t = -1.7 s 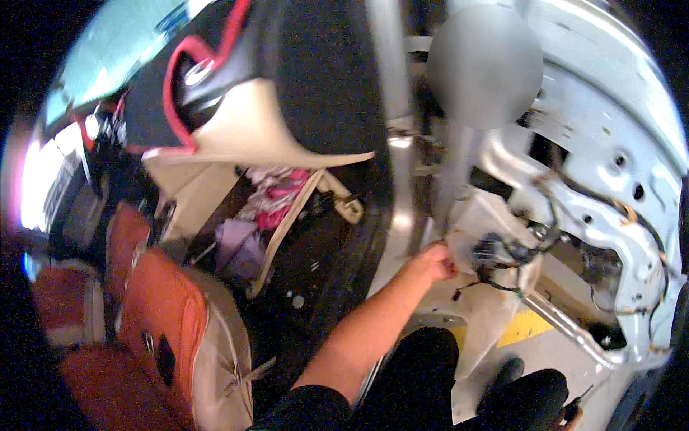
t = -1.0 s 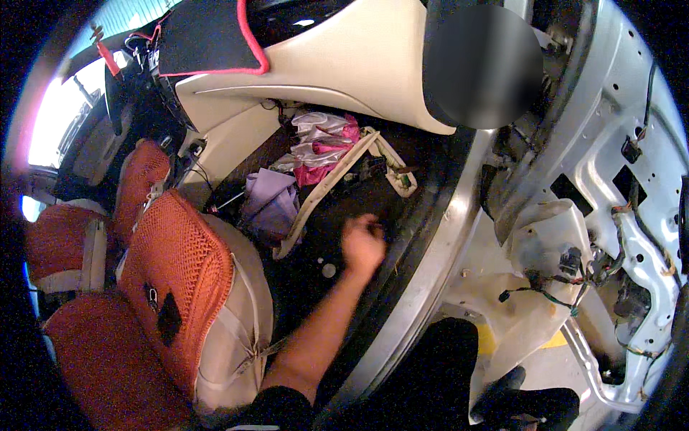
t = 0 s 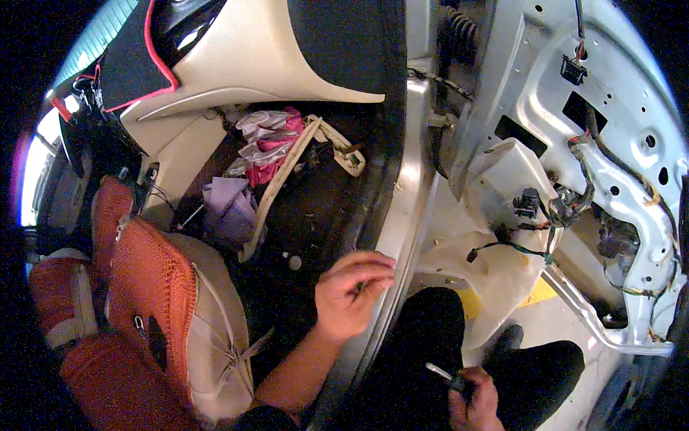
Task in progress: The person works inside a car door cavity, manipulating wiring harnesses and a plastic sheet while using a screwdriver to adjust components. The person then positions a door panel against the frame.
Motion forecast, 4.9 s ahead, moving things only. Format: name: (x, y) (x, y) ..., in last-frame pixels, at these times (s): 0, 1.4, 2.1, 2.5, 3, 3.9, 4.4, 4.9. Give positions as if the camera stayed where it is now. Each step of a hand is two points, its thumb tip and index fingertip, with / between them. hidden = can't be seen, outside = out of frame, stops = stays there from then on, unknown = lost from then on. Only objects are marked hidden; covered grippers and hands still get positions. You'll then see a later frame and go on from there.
black-handled socket screwdriver: (453, 380) (439, 355) (445, 354) (468, 304) hidden hidden hidden (481, 261)
translucent plastic door sheet: (504, 242) (504, 242) (504, 242) (504, 242) (495, 236) (468, 233) (467, 235) (488, 248)
small metal bolt: (361, 286) (367, 244) (434, 303) hidden hidden hidden hidden hidden
left hand: (389, 278)/(390, 269) (364, 237)/(359, 216) (427, 307)/(439, 288) (457, 233)/(460, 226) (488, 223)/(492, 208) (470, 265)/(467, 216) (469, 262)/(473, 223) (481, 236)/(487, 234)
right hand: (448, 396)/(457, 376) (436, 373)/(447, 355) (445, 374)/(450, 355) (464, 321)/(463, 313) (464, 278)/(466, 278) (471, 295)/(479, 288) (460, 291)/(471, 285) (457, 274)/(469, 267)

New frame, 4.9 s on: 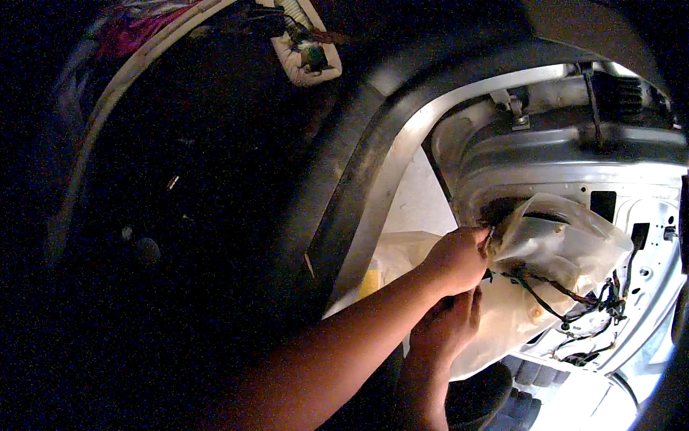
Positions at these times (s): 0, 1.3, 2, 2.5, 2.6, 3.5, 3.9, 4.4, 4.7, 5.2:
black-handled socket screwdriver: (481, 275) (492, 270) (487, 267) (479, 268) (475, 266) (480, 246) (496, 283) (486, 288) (477, 290) (472, 288)
translucent plastic door sheet: (527, 282) (535, 274) (535, 274) (535, 274) (535, 274) (508, 297) (572, 262) (534, 280) stops
left hand: (488, 246)/(486, 240) (509, 263)/(495, 249) (500, 264)/(484, 249) (497, 261)/(485, 264) (495, 250)/(487, 257) (487, 242)/(488, 261) (506, 255)/(505, 265) (510, 270)/(488, 258) (490, 273)/(473, 268) (499, 275)/(469, 270)
right hand: (453, 284)/(461, 275) (494, 284)/(478, 284) (498, 288)/(470, 286) (480, 283)/(458, 283) (468, 300)/(450, 306) (520, 256)/(511, 229) (518, 273)/(517, 239) (477, 306)/(462, 299) (488, 300)/(463, 288) (479, 296)/(456, 294)

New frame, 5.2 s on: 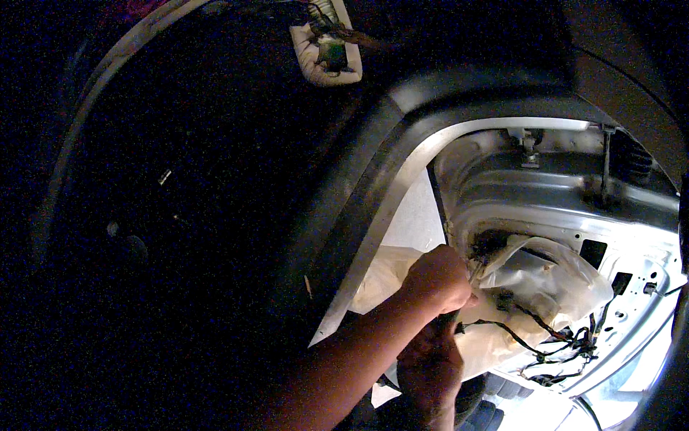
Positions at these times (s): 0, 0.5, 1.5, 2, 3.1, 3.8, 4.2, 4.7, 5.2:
black-handled socket screwdriver: (454, 312) (455, 314) (454, 313) (441, 323) (409, 273) (432, 260) (444, 253) (438, 245) (437, 251)
left hand: (480, 303)/(453, 294) (476, 301)/(453, 295) (472, 307)/(456, 299) (448, 343)/(423, 350) (407, 280)/(414, 262) (434, 263)/(424, 258) (443, 270)/(439, 249) (442, 261)/(434, 241) (442, 265)/(432, 245)
right hand: (460, 321)/(440, 318) (463, 322)/(441, 317) (464, 324)/(445, 313) (438, 346)/(413, 348) (484, 308)/(488, 295) (472, 295)/(476, 287) (480, 291)/(481, 290) (480, 292)/(483, 290) (480, 293)/(482, 296)

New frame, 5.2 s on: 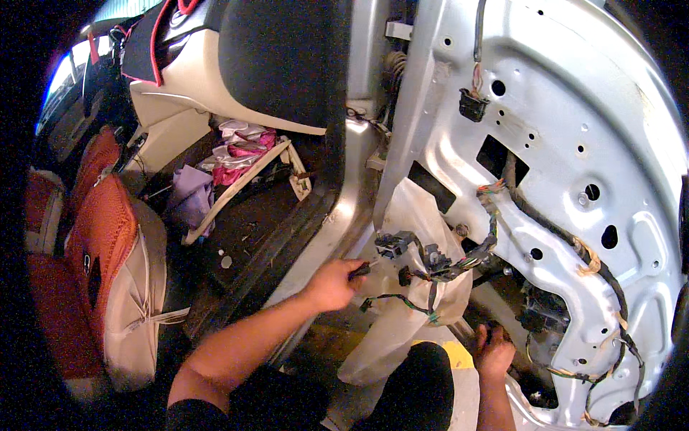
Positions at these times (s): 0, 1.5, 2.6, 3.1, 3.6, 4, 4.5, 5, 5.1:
black-handled socket screwdriver: (363, 270) (351, 279) (355, 274) (346, 275) (347, 283) (361, 279) stops
left hand: (366, 278)/(366, 270) (357, 274)/(358, 271) (358, 279)/(354, 280) (350, 273)/(356, 272) (353, 276)/(357, 272) (359, 272)/(366, 275) (366, 273)/(371, 280) (362, 268)/(369, 268) (362, 271)/(373, 274)

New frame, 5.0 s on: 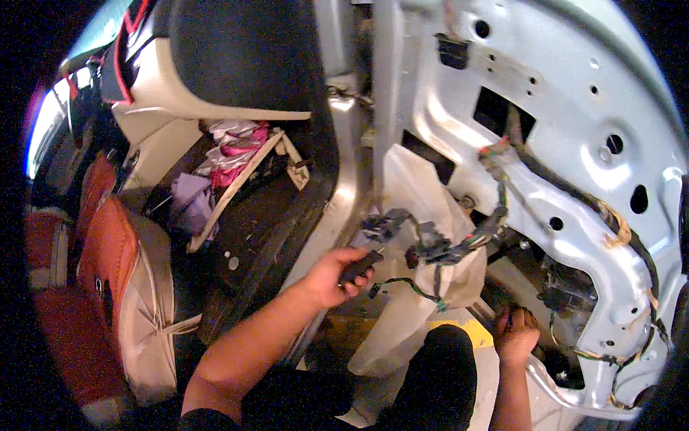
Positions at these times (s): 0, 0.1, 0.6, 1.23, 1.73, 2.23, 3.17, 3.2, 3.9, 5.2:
black-handled socket screwdriver: (368, 261) (365, 263) (361, 265) (364, 263) (351, 270) (387, 235) (432, 259) (429, 257) hidden (395, 261)
left hand: (366, 254)/(374, 253) (366, 257)/(379, 259) (367, 270)/(364, 266) (368, 272)/(379, 261) (363, 272)/(360, 271) (390, 260)/(379, 231) (425, 261)/(414, 256) (426, 261)/(415, 258) (415, 266)/(414, 243) (358, 270)/(370, 264)
right hand: (509, 312)/(513, 314) (507, 311)/(511, 314) (504, 312)/(509, 317) (502, 313)/(507, 315) (503, 310)/(507, 313) (502, 310)/(507, 311) (485, 280)/(491, 254) (488, 281)/(493, 257) (409, 334)/(398, 313) (410, 253)/(387, 247)

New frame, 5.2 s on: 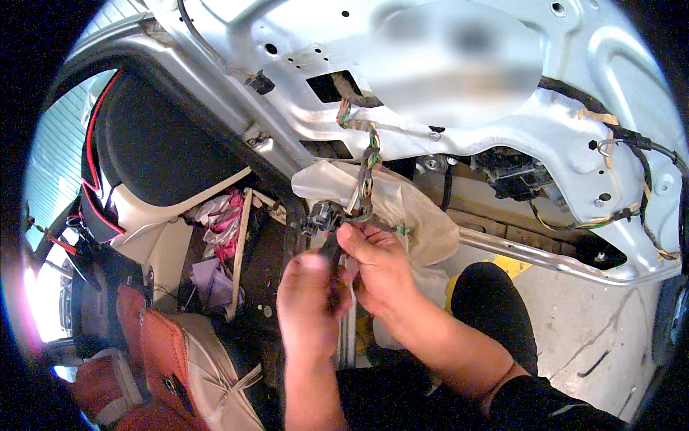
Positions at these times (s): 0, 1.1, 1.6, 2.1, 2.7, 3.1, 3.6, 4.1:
black-handled socket screwdriver: (337, 239) (344, 237) (333, 239) (335, 244) (342, 239) (339, 245) (341, 238) (341, 225)
left hand: (310, 260)/(320, 252) (343, 271)/(328, 254) (331, 269)/(317, 252) (330, 261)/(324, 252) (348, 268)/(336, 247) (330, 259)/(341, 247) (345, 254)/(344, 243) (347, 240)/(344, 248)
right hand: (343, 228)/(329, 232) (352, 228)/(336, 232) (346, 228)/(332, 232) (343, 228)/(335, 228) (355, 228)/(336, 231) (347, 228)/(337, 233) (354, 225)/(336, 238) (399, 317)/(393, 296)

